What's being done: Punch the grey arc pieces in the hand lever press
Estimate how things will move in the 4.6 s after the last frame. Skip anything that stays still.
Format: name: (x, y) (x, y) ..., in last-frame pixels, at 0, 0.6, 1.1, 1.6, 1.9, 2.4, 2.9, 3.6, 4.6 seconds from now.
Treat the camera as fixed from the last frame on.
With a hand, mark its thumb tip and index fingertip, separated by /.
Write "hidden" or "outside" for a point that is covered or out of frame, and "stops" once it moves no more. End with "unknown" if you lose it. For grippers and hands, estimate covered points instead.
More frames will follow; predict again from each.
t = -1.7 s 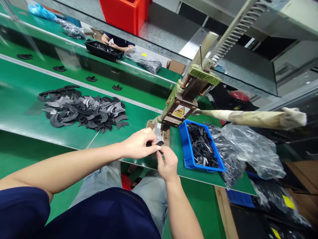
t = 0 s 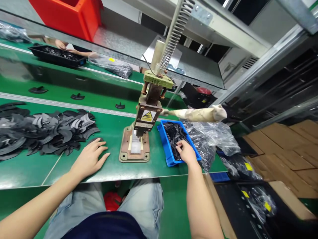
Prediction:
taped press lever handle: (196, 115) (196, 115) (196, 115) (196, 115) (196, 115) (196, 115) (196, 115) (197, 113) (167, 139)
thin black plastic clip: hidden hidden hidden hidden hidden (137, 165) (134, 172) (133, 138) (135, 138)
left hand: (108, 154)/(108, 149) (108, 155)/(107, 150) (108, 155)/(107, 150) (108, 155)/(107, 150) (107, 155)/(107, 150) (132, 170)/(135, 161) (130, 176)/(135, 170) (130, 138)/(132, 138) (97, 143)/(96, 136)
right hand: (175, 146)/(178, 142) (172, 141)/(169, 135) (182, 146)/(180, 141) (175, 146)/(175, 141) (175, 142)/(174, 141) (145, 169)/(146, 157) (141, 173)/(140, 162) (201, 106)/(189, 102) (165, 170)/(159, 162)

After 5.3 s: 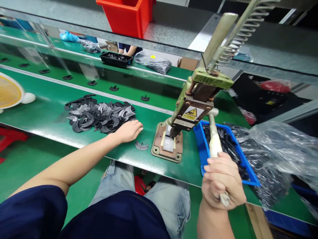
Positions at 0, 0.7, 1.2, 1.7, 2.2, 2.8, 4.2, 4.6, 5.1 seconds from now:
taped press lever handle: (216, 147) (215, 147) (215, 147) (216, 148) (215, 148) (215, 147) (215, 146) (296, 108) (292, 121)
thin black plastic clip: (169, 136) (169, 136) (169, 136) (169, 136) (169, 136) (169, 136) (169, 136) (167, 136) (166, 159)
grey arc piece: (142, 147) (143, 142) (164, 130) (167, 132) (167, 132) (168, 135) (168, 135) (167, 134) (164, 162)
grey arc piece: hidden hidden hidden hidden hidden (132, 119) (163, 133) (161, 136) (153, 156)
left hand: (142, 130)/(142, 129) (143, 144)/(142, 144) (169, 131)/(161, 133) (170, 135)/(162, 136) (171, 136)/(167, 138) (133, 124)/(134, 116) (168, 136)/(162, 134) (167, 135)/(162, 134) (167, 155)/(159, 152)
right hand: (217, 182)/(204, 177) (220, 181)/(206, 177) (218, 179)/(207, 181) (222, 182)/(208, 181) (217, 179)/(207, 181) (215, 181)/(208, 179) (219, 181)/(209, 183) (310, 142)/outside (162, 156)/(165, 155)

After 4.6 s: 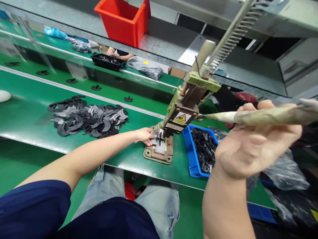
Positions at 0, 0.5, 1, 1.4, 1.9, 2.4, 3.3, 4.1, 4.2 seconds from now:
taped press lever handle: (253, 118) (252, 126) stops
thin black plastic clip: (160, 139) (160, 160) (163, 164) (161, 155) (160, 158) (150, 104) stops
grey arc piece: (160, 137) (159, 162) (160, 164) (161, 154) (155, 150) (149, 107) (147, 105) stops
grey arc piece: (155, 139) (150, 156) (152, 161) (156, 164) (152, 159) (148, 107) stops
thin black plastic clip: hidden hidden hidden hidden hidden hidden (213, 157) (164, 165) (165, 165)
left hand: (159, 137)/(155, 137) (161, 156)/(153, 154) (163, 159)/(155, 159) (160, 157)/(153, 157) (157, 151)/(155, 153) (146, 108)/(148, 102) (142, 142)/(141, 139) (159, 171)/(163, 164) (160, 167)/(160, 164)
right hand: (260, 141)/(289, 115) (156, 157)/(158, 156) (159, 162)/(159, 161) (161, 164)/(159, 159) (162, 165)/(163, 155) (180, 174)/(179, 166) (215, 157)/(214, 156) (167, 171)/(172, 159) (167, 171)/(171, 159)

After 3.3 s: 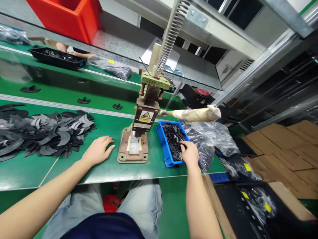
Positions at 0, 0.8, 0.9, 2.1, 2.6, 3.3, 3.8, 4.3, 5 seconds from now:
taped press lever handle: (193, 115) (193, 115) (193, 115) (166, 136) stops
thin black plastic clip: (181, 144) (136, 163) (137, 164) (134, 139) stops
grey arc piece: hidden hidden hidden hidden hidden (103, 129) (112, 132) (115, 143) (132, 135)
left hand: (114, 146)/(114, 143) (132, 170)/(135, 162) (133, 166)/(133, 164) (131, 141)/(136, 142) (88, 116)/(94, 108) (99, 133)/(103, 126) (111, 134)/(113, 133) (121, 137)/(115, 140) (137, 138)/(133, 137)
right hand: (182, 144)/(182, 143) (141, 167)/(143, 155) (141, 168)/(141, 156) (163, 151)/(165, 156) (160, 155)/(161, 152) (164, 158)/(162, 162) stops

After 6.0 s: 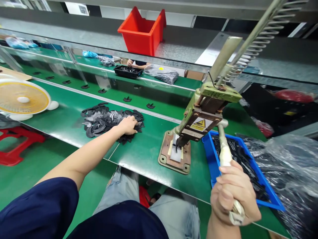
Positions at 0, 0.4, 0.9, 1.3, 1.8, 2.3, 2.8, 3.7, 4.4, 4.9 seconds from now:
taped press lever handle: (226, 157) (225, 157) (225, 158) (225, 158) (226, 158) (231, 157) (308, 138) stops
thin black plastic clip: (176, 147) (176, 147) (176, 147) (176, 147) (176, 147) (176, 147) (174, 151) (175, 168) (176, 177) (168, 110)
grey arc piece: (176, 145) (176, 145) (176, 145) (176, 145) (176, 145) (176, 145) (175, 150) (173, 169) (173, 177) (165, 115)
grey arc piece: hidden (137, 126) (151, 131) (170, 142) (171, 145) (171, 145) (166, 148) (166, 169) (167, 174) (164, 115)
left hand: (137, 132)/(137, 125) (137, 133)/(136, 126) (151, 132)/(149, 131) (172, 146)/(168, 144) (175, 144)/(169, 143) (174, 145)/(168, 144) (174, 148)/(165, 147) (175, 161)/(168, 156) (174, 167)/(170, 168) (165, 111)/(165, 106)
right hand: (222, 187)/(218, 191) (223, 186)/(219, 190) (224, 187)/(220, 191) (225, 189)/(220, 192) (225, 188)/(220, 192) (238, 189)/(233, 187) (205, 158)/(210, 153) (175, 173)/(173, 169) (175, 178)/(174, 170) (202, 186)/(201, 178)

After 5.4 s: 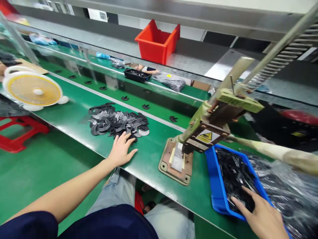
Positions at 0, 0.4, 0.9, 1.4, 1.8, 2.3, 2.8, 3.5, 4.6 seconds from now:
taped press lever handle: (276, 152) (276, 152) (276, 152) (276, 152) (276, 152) (276, 152) (276, 152) (228, 173) (225, 171)
thin black plastic clip: hidden (241, 191) (255, 191) (185, 188) (184, 189) (182, 191) (176, 162) (180, 155) (182, 157)
left hand: (135, 149)/(134, 139) (143, 154)/(142, 143) (139, 158)/(140, 150) (174, 187)/(180, 184) (170, 190)/(176, 190) (172, 191)/(173, 186) (174, 158)/(171, 158) (176, 156)/(177, 156) (153, 138)/(158, 137)
right hand: (233, 195)/(241, 187) (232, 189)/(235, 184) (257, 194)/(253, 184) (181, 194)/(185, 182) (181, 195)/(185, 186) (179, 197)/(184, 189) (239, 186)/(263, 179) (218, 197)/(222, 210) (224, 206)/(219, 212)

